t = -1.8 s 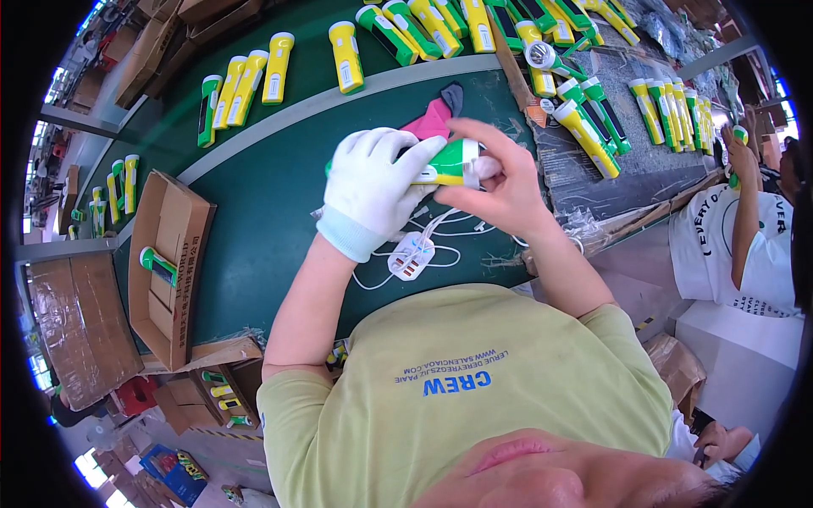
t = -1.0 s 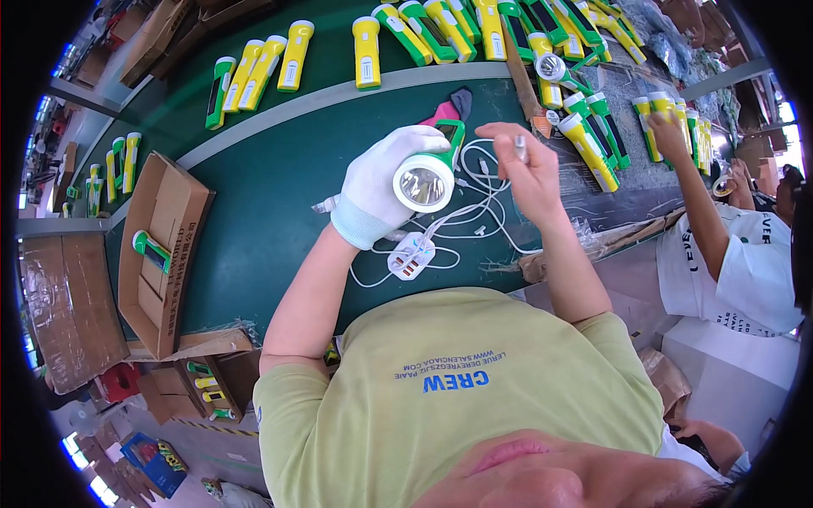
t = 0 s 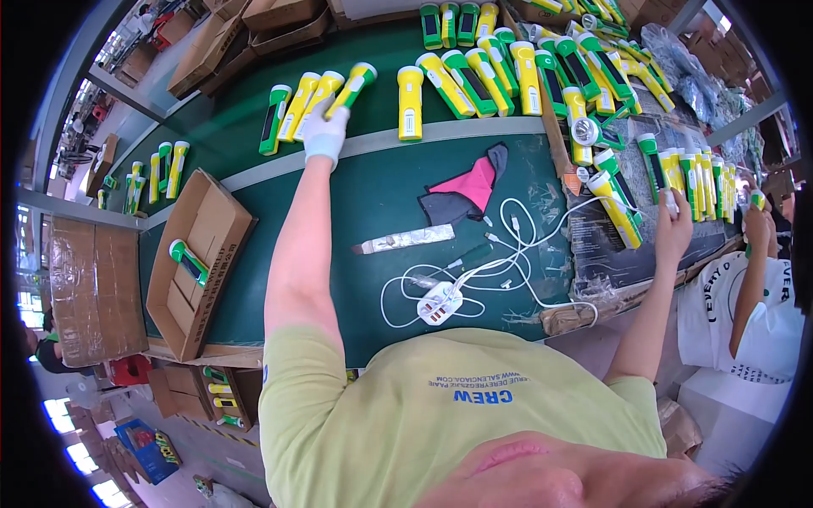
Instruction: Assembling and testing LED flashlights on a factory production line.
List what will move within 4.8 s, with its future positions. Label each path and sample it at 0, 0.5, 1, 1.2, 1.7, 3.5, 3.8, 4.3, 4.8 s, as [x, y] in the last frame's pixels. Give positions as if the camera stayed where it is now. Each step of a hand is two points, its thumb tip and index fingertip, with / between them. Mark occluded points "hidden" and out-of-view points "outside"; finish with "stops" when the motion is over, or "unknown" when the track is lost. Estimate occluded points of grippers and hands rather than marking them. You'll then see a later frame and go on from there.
yellow and green flashlight: [349, 93] [455, 206] [432, 186] [422, 195] [462, 193] [521, 270] [490, 201] [485, 156] [496, 198]
white charging cable with plug: [671, 203] [531, 193] [527, 182] [525, 206] [468, 215] [505, 245] [554, 146] [567, 141] [505, 184]
left hand: [344, 110]/[330, 97] [382, 168]/[409, 185] [422, 152]/[440, 163] [407, 160]/[431, 170] [466, 183]/[461, 169] [507, 313]/[517, 272] [424, 140]/[447, 136] [419, 161]/[407, 137] [479, 216]/[469, 174]
right hand: [663, 196]/[672, 191] [505, 213]/[504, 167] [536, 193]/[523, 178] [535, 209]/[527, 202] [470, 233]/[467, 229] [495, 275]/[509, 252] [530, 146]/[517, 160] [552, 131]/[525, 159] [482, 193]/[498, 172]

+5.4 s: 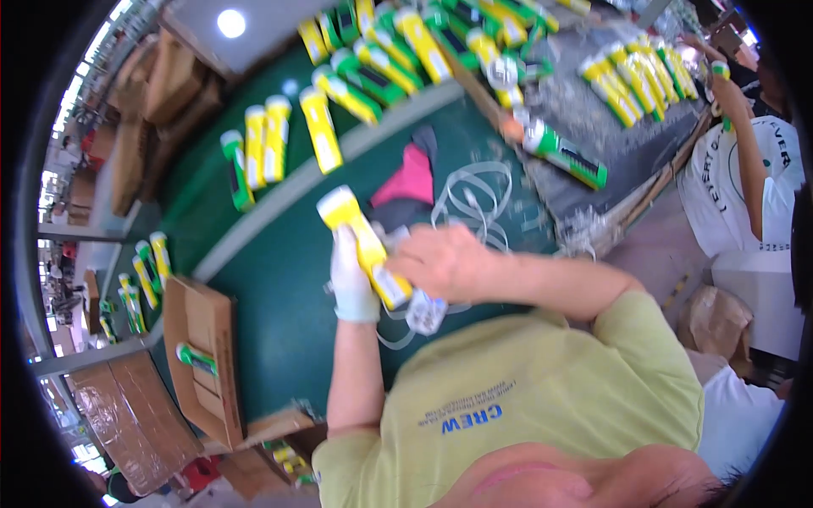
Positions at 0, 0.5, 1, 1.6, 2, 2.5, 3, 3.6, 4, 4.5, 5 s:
yellow and green flashlight: [365, 246] [369, 235] [369, 239] [378, 231] [386, 241] [401, 250] [401, 281] [400, 281] [367, 304] [600, 67] [597, 67]
white charging cable with plug: [396, 241] [413, 318] [422, 330] [431, 309] [441, 315] [422, 301] [418, 255] [419, 263] [472, 172] [572, 125] [605, 89]
left hand: [341, 225]/[362, 218] [355, 214]/[365, 199] [353, 212]/[367, 197] [362, 205]/[378, 204] [369, 210]/[387, 200] [352, 239]/[410, 223] [348, 251]/[413, 236] [391, 264]/[402, 243] [296, 299]/[362, 255] [371, 243]/[363, 197] [349, 148]/[320, 127]
right hand: [411, 272]/[398, 262] [428, 318]/[424, 316] [435, 327]/[422, 324] [438, 323]/[431, 317] [449, 322]/[439, 317] [433, 291]/[423, 293] [436, 251]/[425, 248] [434, 260]/[432, 258] [478, 188]/[473, 179] [551, 141]/[553, 123] [595, 90]/[601, 84]

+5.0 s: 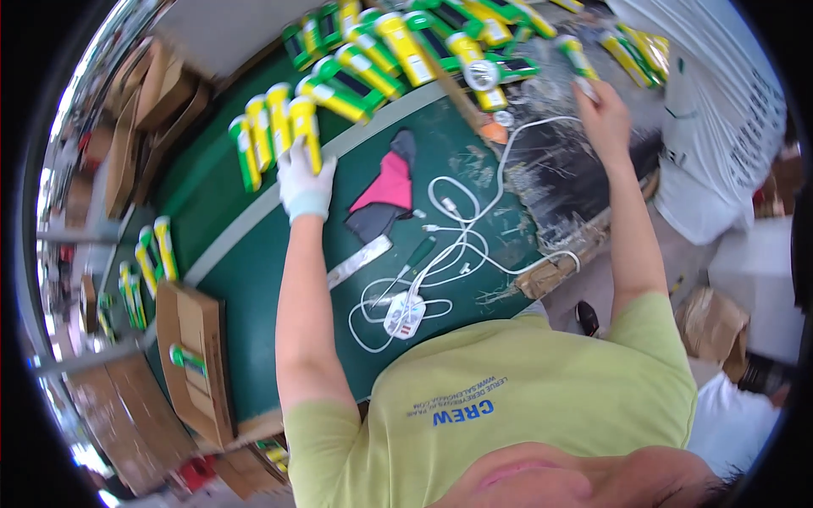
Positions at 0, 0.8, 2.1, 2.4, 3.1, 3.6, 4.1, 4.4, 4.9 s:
yellow and green flashlight: [306, 132] [590, 211] [347, 240] [375, 273] [330, 257] [310, 220] [292, 286] [245, 428] [333, 340]
white charging cable with plug: [587, 89] [503, 131] [386, 265] [430, 237] [435, 200] [408, 235] [422, 239] [435, 214] [395, 281]
left hand: [329, 159]/[300, 139] [241, 250]/[288, 235] [321, 213]/[347, 207] [411, 268]/[392, 244] [312, 224]/[343, 214] [280, 189]/[310, 185] [262, 263]/[286, 247] [222, 425]/[225, 405] [308, 315]/[335, 297]
right hand: [576, 90]/[583, 84] [495, 156]/[468, 176] [401, 257]/[393, 249] [385, 247]/[406, 212] [405, 237]/[399, 204] [418, 239]/[409, 234] [434, 238]/[428, 236] [442, 213]/[434, 206] [394, 295]/[394, 283]

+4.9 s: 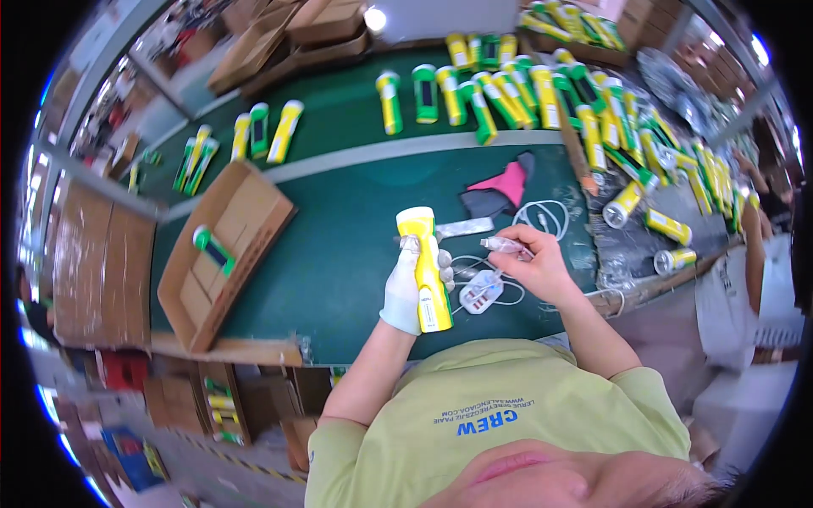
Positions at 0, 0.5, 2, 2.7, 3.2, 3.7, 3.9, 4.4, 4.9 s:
yellow and green flashlight: [426, 269] [453, 289] hidden hidden hidden hidden hidden hidden hidden
yellow and green flashlight: [389, 102] [389, 102] [389, 102] [410, 106] [559, 169] [542, 161] [490, 167] [479, 178] [496, 161]
white charging cable with plug: [502, 245] [528, 260] [538, 212] [595, 213] [618, 137] [558, 166] [556, 178] [507, 205] [481, 258]
left hand: [409, 239]/[436, 240] [444, 257]/[464, 260] [290, 272]/[274, 254] [381, 116]/[395, 123] [396, 127]/[437, 158] [518, 197]/[521, 155] [485, 153]/[487, 156] [462, 155]/[477, 170] [491, 145]/[498, 148]
right hand: [496, 256]/[498, 248] [512, 264]/[532, 268] [520, 216]/[534, 222] [576, 210]/[591, 223] [601, 144]/[579, 139] [527, 169]/[530, 163] [536, 188]/[537, 163] [517, 206]/[510, 199] [508, 259]/[496, 254]

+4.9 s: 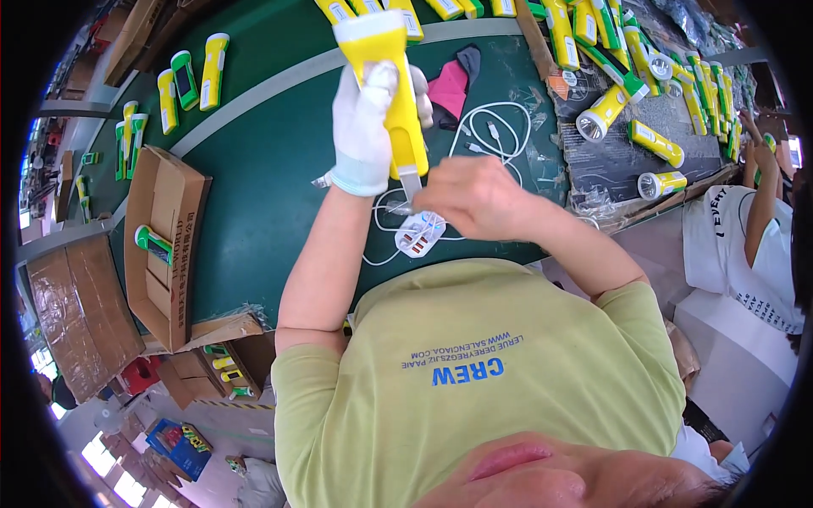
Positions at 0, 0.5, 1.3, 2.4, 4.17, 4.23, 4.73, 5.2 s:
yellow and green flashlight: [387, 95] [430, 114] [456, 154] [476, 64] hidden hidden hidden hidden
yellow and green flashlight: [213, 71] [213, 71] [213, 71] [213, 71] [363, 94] [379, 103] [392, 115] [394, 130]
white charging cable with plug: [404, 208] [442, 128] [445, 145] [564, 47] [564, 110] [552, 111] [502, 108] [423, 163]
left hand: [387, 66]/[403, 64] [389, 80]/[432, 85] [425, 150]/[389, 109] [149, 97]/[192, 62] [274, 97]/[320, 89] [290, 102]/[340, 98] [383, 78]/[408, 92] [378, 98]/[399, 100]
right hand: [440, 203]/[423, 201] [460, 130]/[442, 128] [464, 157]/[460, 150] [537, 26]/[516, 51] [565, 88]/[568, 74] [515, 100]/[516, 71] [481, 129]/[490, 83] [440, 165]/[434, 155]

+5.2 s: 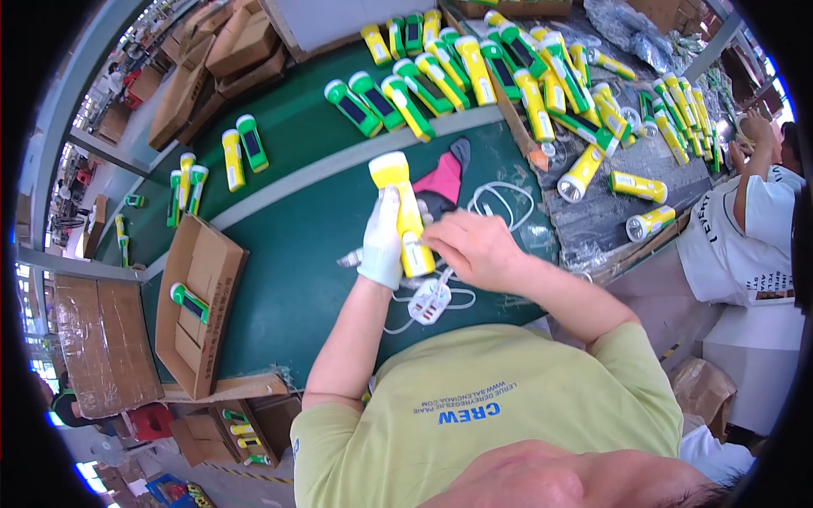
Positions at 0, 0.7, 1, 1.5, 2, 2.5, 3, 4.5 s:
yellow and green flashlight: [403, 213] [411, 205] [433, 216] [434, 230] [419, 239] [417, 250] [648, 113] hidden
yellow and green flashlight: [253, 144] [253, 144] [253, 144] [253, 144] [253, 144] [253, 144] [253, 144] [425, 193]
white charging cable with plug: [426, 237] [432, 316] [432, 285] [445, 235] [443, 229] [470, 193] [627, 156] [507, 149]
left hand: [389, 188]/[407, 189] [406, 179]/[423, 182] [441, 209]/[440, 193] [408, 198]/[443, 194] [430, 226]/[419, 206] [370, 223]/[438, 210] [381, 221]/[384, 172] [383, 234]/[388, 191]
right hand: [440, 238]/[434, 231] [447, 311]/[435, 309] [446, 277]/[433, 269] [455, 234]/[447, 229] [457, 226]/[450, 223] [480, 192]/[475, 187] [628, 127]/[615, 122] [486, 153]/[454, 149]

